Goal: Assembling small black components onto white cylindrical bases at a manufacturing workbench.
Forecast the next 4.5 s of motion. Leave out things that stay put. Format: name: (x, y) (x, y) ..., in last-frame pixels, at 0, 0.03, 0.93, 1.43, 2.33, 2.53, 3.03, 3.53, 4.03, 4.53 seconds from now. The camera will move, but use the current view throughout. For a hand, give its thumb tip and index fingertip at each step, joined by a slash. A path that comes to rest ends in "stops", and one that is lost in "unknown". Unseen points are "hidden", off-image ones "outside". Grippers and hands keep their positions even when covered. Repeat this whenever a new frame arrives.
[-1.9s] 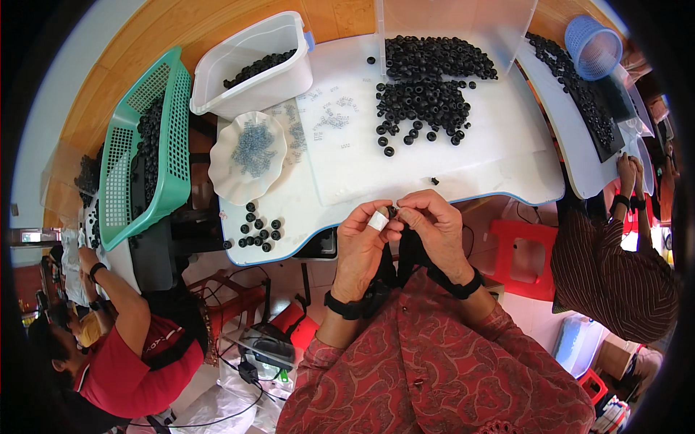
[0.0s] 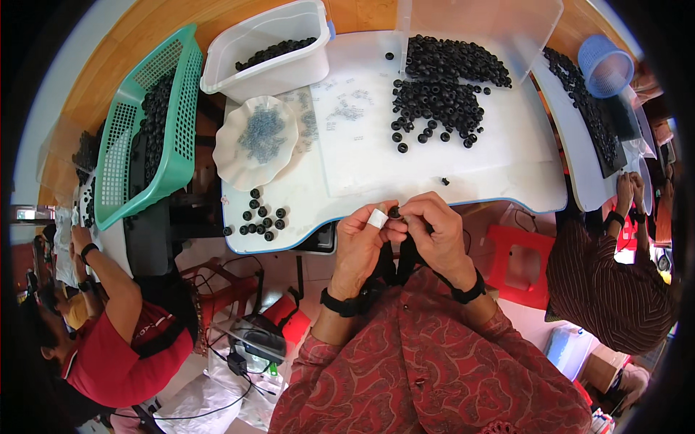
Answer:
round black plastic wheel: (394, 212) (394, 211) (370, 205) (372, 204) (371, 204) (369, 204) (378, 205) (382, 207) stops
small black plastic cap: hidden hidden hidden hidden hidden (413, 155) (399, 195) (389, 206) stops
left hand: (383, 209)/(394, 203) (383, 209)/(394, 202) (363, 208)/(370, 194) (365, 209)/(371, 194) (362, 205)/(369, 193) (360, 208)/(367, 193) (369, 209)/(376, 193) (370, 210)/(379, 194) stops
right hand: (415, 214)/(407, 211) (415, 214)/(407, 211) (420, 167)/(415, 158) (421, 147)/(414, 125) (422, 155)/(420, 152) (417, 157)/(414, 148) (403, 199)/(400, 189) (397, 209)/(394, 199) stops

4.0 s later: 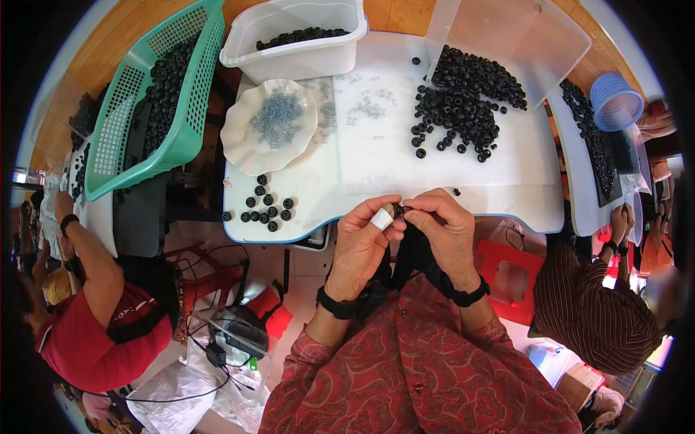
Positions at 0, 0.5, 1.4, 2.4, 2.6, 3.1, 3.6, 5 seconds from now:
round black plastic wheel: (397, 209) (399, 211) (400, 217) (402, 236) (399, 241) (393, 246) (397, 252) (392, 252)
left hand: (385, 211)/(394, 197) (388, 212)/(396, 198) (390, 217)/(396, 206) (399, 242)/(403, 224) (395, 248)/(399, 230) (389, 253)/(394, 233) (390, 258)/(396, 237) (381, 251)/(389, 225)
right hand: (411, 214)/(409, 204) (411, 215)/(410, 204) (413, 219)/(412, 210) (415, 242)/(415, 233) (413, 250)/(410, 240) (406, 258)/(401, 245) (410, 262)/(407, 250) (396, 264)/(393, 231)

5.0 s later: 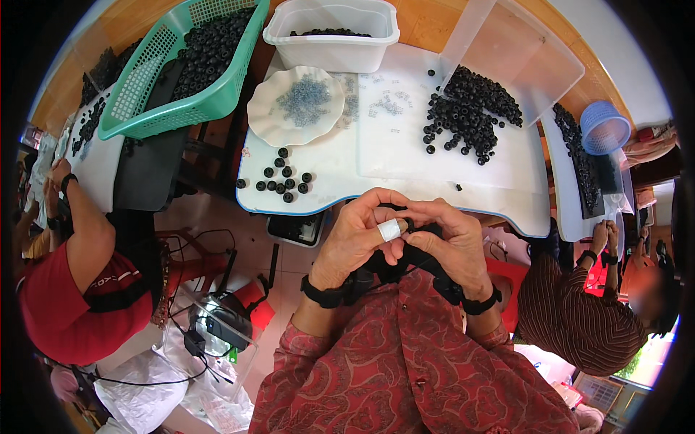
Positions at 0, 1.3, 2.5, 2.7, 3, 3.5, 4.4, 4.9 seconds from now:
round black plastic wheel: (408, 225) (418, 228) (417, 225) (418, 224) (419, 222) stops
left hand: (400, 221)/(405, 201) (426, 255)/(422, 207) (405, 224)/(411, 203) (405, 223)/(412, 204) stops
right hand: (411, 235)/(411, 204) (421, 239)/(435, 230) (416, 238)/(438, 195) (419, 234)/(432, 216) (418, 234)/(433, 224) (421, 233)/(434, 223) (421, 228)/(432, 218) (424, 228)/(435, 224)

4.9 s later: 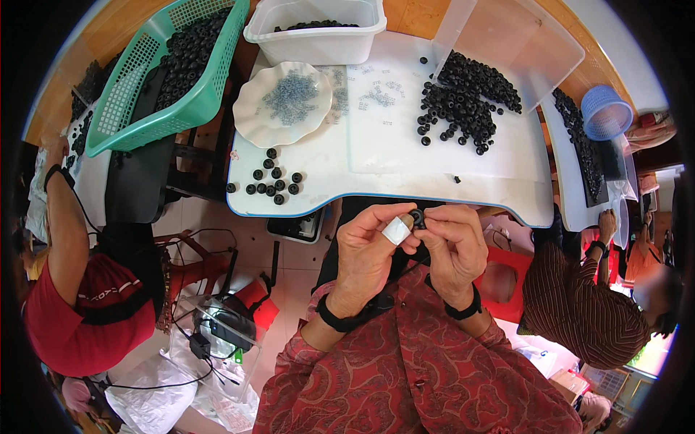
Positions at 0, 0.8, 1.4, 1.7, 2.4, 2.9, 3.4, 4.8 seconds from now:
right hand: (420, 227)/(431, 223) (421, 224)/(432, 216) (419, 223)/(431, 215) (419, 222)/(430, 212) (410, 228)/(416, 213) (410, 227)/(419, 221) (413, 220)/(419, 223) (409, 221)/(413, 227)

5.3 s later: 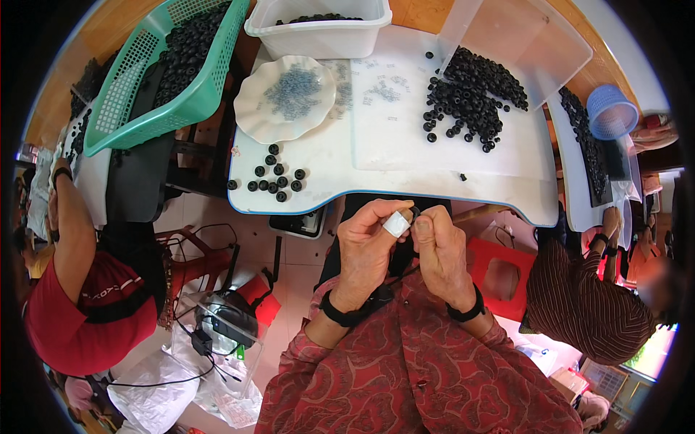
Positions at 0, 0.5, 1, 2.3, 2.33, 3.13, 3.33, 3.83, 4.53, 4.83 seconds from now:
round black plastic wheel: (415, 213) (415, 218) (410, 214) (413, 216) (412, 215) (421, 214) (421, 216) (422, 217) (429, 211) (430, 212)
left hand: (406, 217)/(408, 201) (404, 219)/(409, 204) (402, 217)/(403, 203) (404, 215)/(402, 203) (403, 214)/(401, 201) (421, 233)/(408, 180) (426, 241)/(422, 190) (428, 241)/(423, 197) (431, 237)/(422, 187) (435, 238)/(421, 179)
right hand: (417, 219)/(420, 225) (420, 226)/(428, 215) (412, 228)/(420, 219) (414, 229)/(413, 200) (413, 229)/(411, 200) (418, 227)/(418, 203) (420, 229)/(420, 207) (422, 228)/(421, 211) (426, 224)/(427, 200) (427, 226)/(427, 198)

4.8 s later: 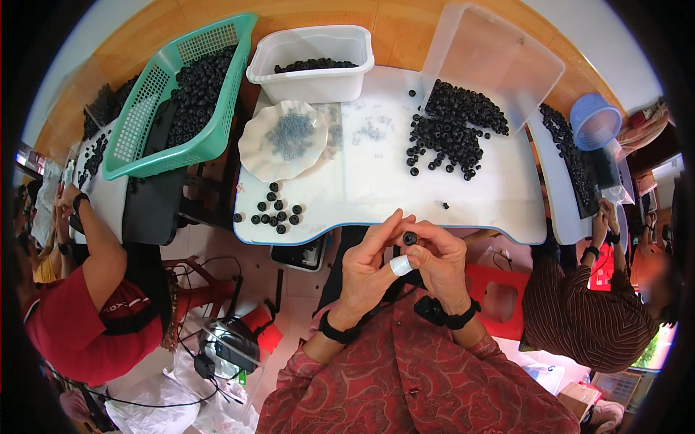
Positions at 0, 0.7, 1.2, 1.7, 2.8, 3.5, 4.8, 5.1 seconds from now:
round black plastic wheel: (409, 238) (410, 243) (422, 240) (417, 244) (413, 233) (340, 43) hidden hidden
left hand: (415, 260)/(400, 209) (421, 266)/(414, 218) (419, 261)/(416, 220) (411, 249)/(419, 227) (402, 239)/(410, 223) (345, 82)/(351, 75) (370, 165)/(369, 162) (367, 164)/(369, 160)
right hand: (407, 250)/(406, 225) (411, 253)/(410, 230) (422, 251)/(421, 229) (421, 256)/(422, 236) (426, 237)/(419, 226) (426, 234)/(421, 225) (402, 239)/(399, 229) (401, 240)/(398, 231)

